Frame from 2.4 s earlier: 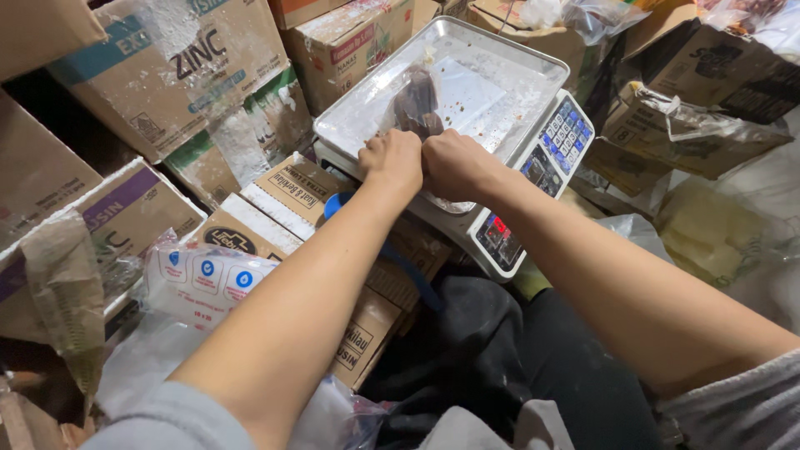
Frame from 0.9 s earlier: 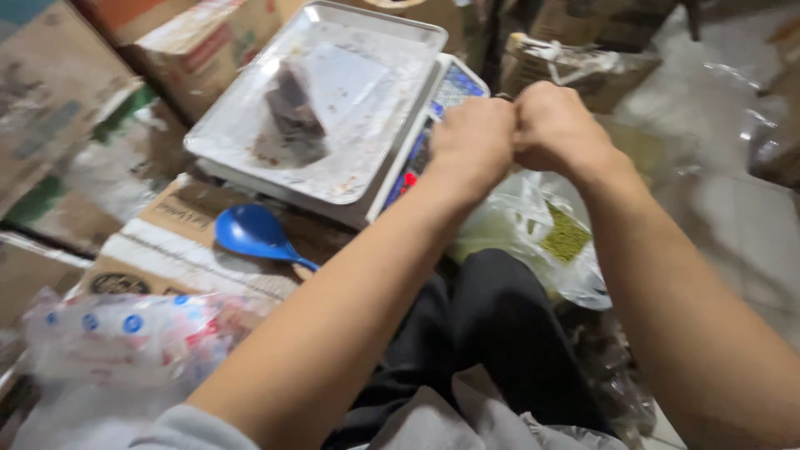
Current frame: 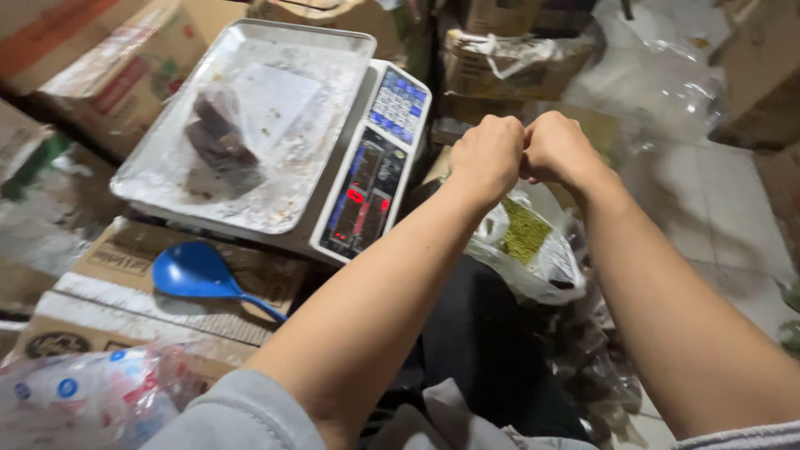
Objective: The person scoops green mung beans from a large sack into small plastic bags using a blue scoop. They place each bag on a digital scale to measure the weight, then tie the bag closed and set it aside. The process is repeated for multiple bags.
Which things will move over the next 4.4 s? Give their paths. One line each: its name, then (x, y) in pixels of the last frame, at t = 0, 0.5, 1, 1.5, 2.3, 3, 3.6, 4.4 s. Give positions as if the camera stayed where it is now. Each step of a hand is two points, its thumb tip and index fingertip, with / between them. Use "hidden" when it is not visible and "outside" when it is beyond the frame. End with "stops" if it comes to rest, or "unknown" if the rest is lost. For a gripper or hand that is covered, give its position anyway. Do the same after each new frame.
left hand: (517, 155)/(512, 149) (323, 108)/(326, 110) (281, 129)/(282, 126) (287, 135)/(284, 125) (219, 167)/(225, 175) (207, 169)/(219, 175) (219, 178)/(223, 183) (514, 211)/(515, 203)
right hand: (524, 168)/(523, 165) (327, 120)/(336, 108) (289, 118)/(282, 112) (287, 126)/(285, 116) (278, 101)/(272, 96) (256, 82)/(263, 77) (279, 84)/(282, 86) (541, 212)/(538, 204)

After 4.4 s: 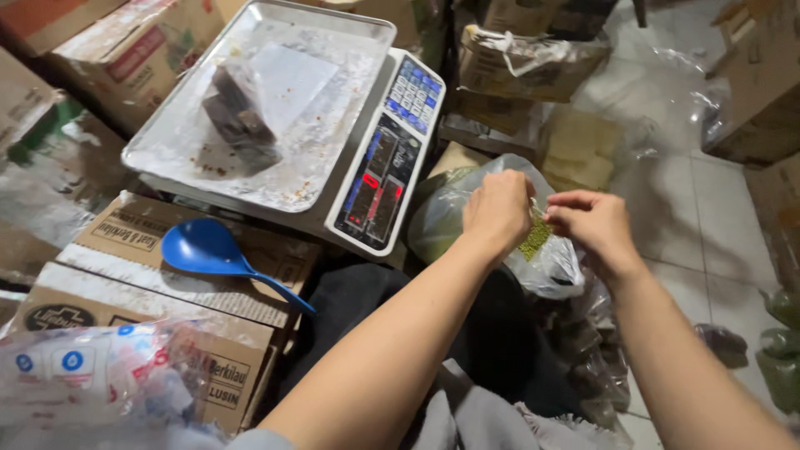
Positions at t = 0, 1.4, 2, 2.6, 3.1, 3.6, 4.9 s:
small clear plastic bag: hidden hidden hidden (230, 353) (354, 253) (433, 242) (469, 201)
printed pack of plastic bags: (100, 375) (84, 380) (94, 354) (111, 333) (92, 339) stops
left hand: (528, 206)/(529, 198) (126, 378)/(62, 360) (167, 334)/(111, 318) (205, 364)/(163, 311) (239, 264)/(204, 246) (384, 245)/(348, 225) (442, 211)/(445, 207)
right hand: (551, 209)/(548, 201) (199, 377)/(196, 373) (194, 370)/(198, 364) (248, 351)/(271, 345) (437, 204)/(427, 201) (499, 205)/(517, 184) (541, 208)/(531, 197)

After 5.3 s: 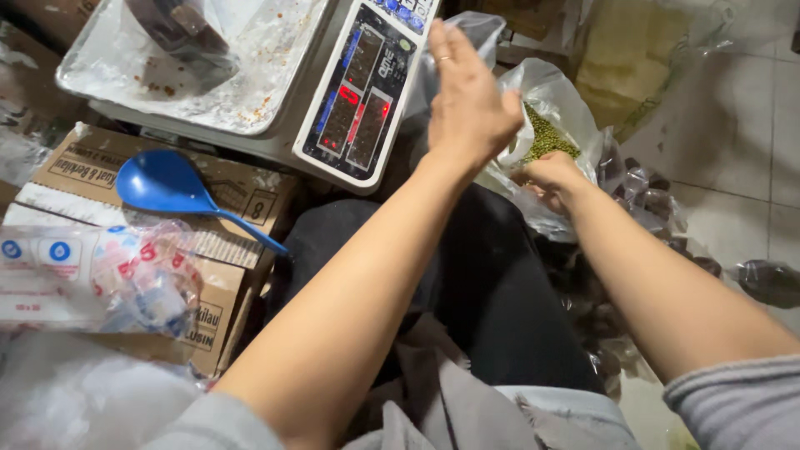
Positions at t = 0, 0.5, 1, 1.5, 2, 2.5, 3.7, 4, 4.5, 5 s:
small clear plastic bag: (472, 44) (485, 83) (450, 46) (472, 48) (467, 53) (471, 45) (530, 132) (531, 130) (537, 138) (532, 145)
large translucent scoop: hidden hidden (545, 128) (573, 140) (562, 132) (563, 139) (669, 75) (694, 85) (719, 70) (714, 62)
left hand: (507, 90)/(449, 29) (474, 108)/(462, 70) (444, 73)/(436, 41) (454, 69)/(454, 38) (450, 69)/(447, 41) (450, 42)/(450, 61) (580, 115)/(561, 101) (595, 113)/(572, 77) (593, 100)/(596, 69) (589, 101)/(591, 70)
right hand: (514, 173)/(520, 168) (489, 153)/(526, 143) (532, 118)/(567, 119) (533, 158)/(556, 113) (532, 155)/(534, 162) (569, 165)/(563, 158) (747, 57)/(742, 31) (762, 57)/(759, 27) (766, 16)/outside outside

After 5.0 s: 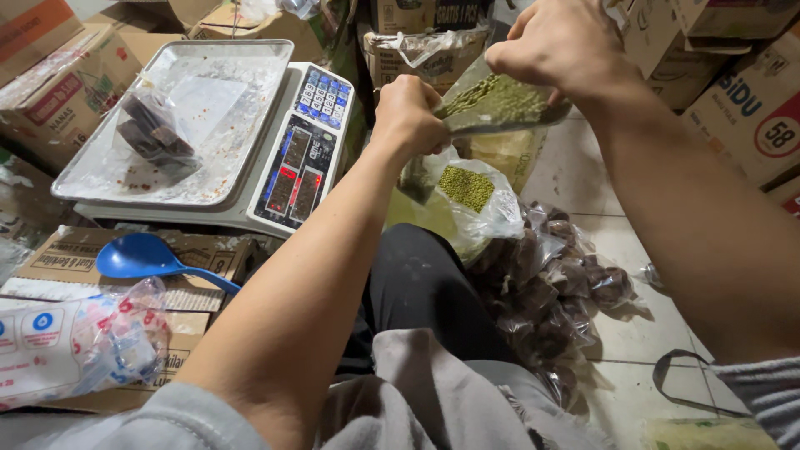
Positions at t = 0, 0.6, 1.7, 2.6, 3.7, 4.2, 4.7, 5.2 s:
small clear plastic bag: (421, 175) (421, 178) (419, 177) (390, 198) (232, 127) (123, 129) (147, 138) (149, 149)
large translucent scoop: (500, 100) (491, 97) (482, 105) (495, 142) hidden hidden hidden hidden
left hand: (446, 138)/(442, 121) (440, 139)/(437, 112) (433, 151)/(428, 117) (388, 157)/(383, 128) (166, 52)/(182, 42) (50, 59)/(67, 59) (62, 57)/(80, 52) (104, 59)/(73, 57)
right hand: (497, 62)/(510, 46) (485, 58)/(503, 38) (477, 64)/(495, 42) (506, 157)/(518, 169) (220, 32)/(213, 4) (99, 44)/(96, 26) (104, 50)/(107, 19) (189, 193)/(210, 121)

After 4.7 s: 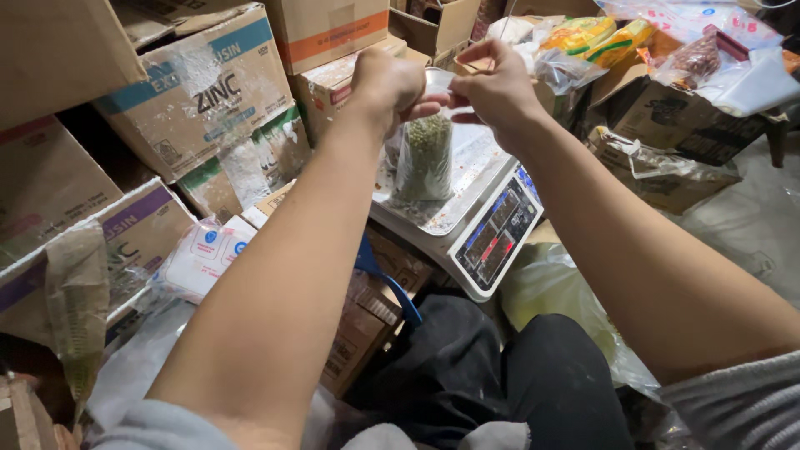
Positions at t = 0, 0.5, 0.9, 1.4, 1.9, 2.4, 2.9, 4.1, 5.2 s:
blue plastic scoop: (368, 257) (368, 257) (368, 257) (368, 257) (332, 255) (479, 257) (494, 77) (459, 129) (473, 113)
small clear plastic bag: (426, 148) (418, 155) (424, 138) (422, 130) (424, 132) (424, 136) (423, 128) (427, 139) (428, 136)
left hand: (419, 69)/(425, 68) (443, 81)/(415, 67) (416, 161)/(366, 118) (424, 174)/(383, 140) (426, 177)/(384, 134) (424, 178)/(392, 141) (455, 158)/(395, 119) (451, 149)/(391, 105) (450, 152)/(387, 108)
right hand: (451, 77)/(463, 55) (421, 200)/(469, 153) (416, 206)/(458, 157) (376, 266)/(386, 242) (395, 285)/(395, 267) (541, 276)/(531, 268) (558, 114)/(547, 109) (504, 129)/(506, 148) (534, 123)/(527, 133)

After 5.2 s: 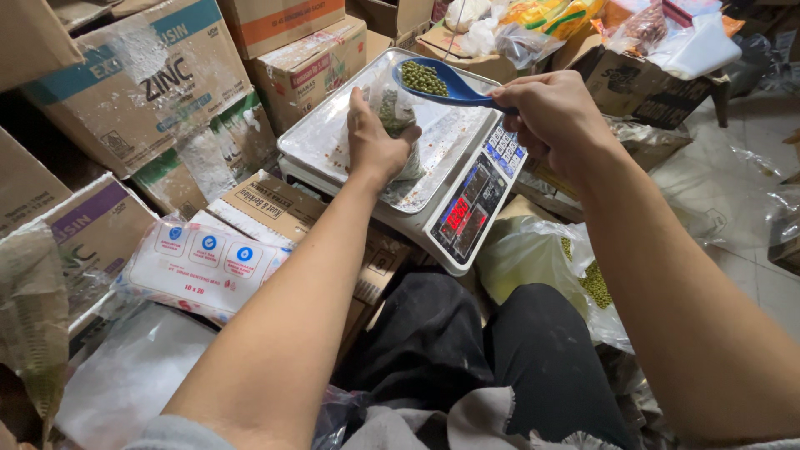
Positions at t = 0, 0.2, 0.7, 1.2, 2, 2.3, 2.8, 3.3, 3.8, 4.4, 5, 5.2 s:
blue plastic scoop: (438, 84) (437, 85) (439, 100) (530, 141) (616, 290) (612, 266) (598, 206) (475, 69) (404, 82) (406, 104) (435, 96) (432, 94)
left hand: (419, 129)/(351, 88) (419, 134)/(357, 92) (415, 134)/(357, 97) (406, 143)/(338, 126) (405, 156)/(350, 134) (396, 160)/(348, 136) (390, 156)/(349, 134) (396, 142)/(359, 109) (402, 134)/(350, 99) (396, 132)/(352, 93) (402, 134)/(357, 97) (400, 132)/(354, 99)
right hand: (497, 92)/(491, 103) (485, 87)/(479, 92) (497, 110)/(495, 123) (593, 168)/(575, 172) (641, 333)/(640, 311) (633, 311)/(634, 289) (612, 261)/(615, 239) (526, 128)/(516, 102) (448, 84)/(444, 87) (451, 106)/(446, 115) (487, 100)/(478, 107) (489, 99)/(481, 108)

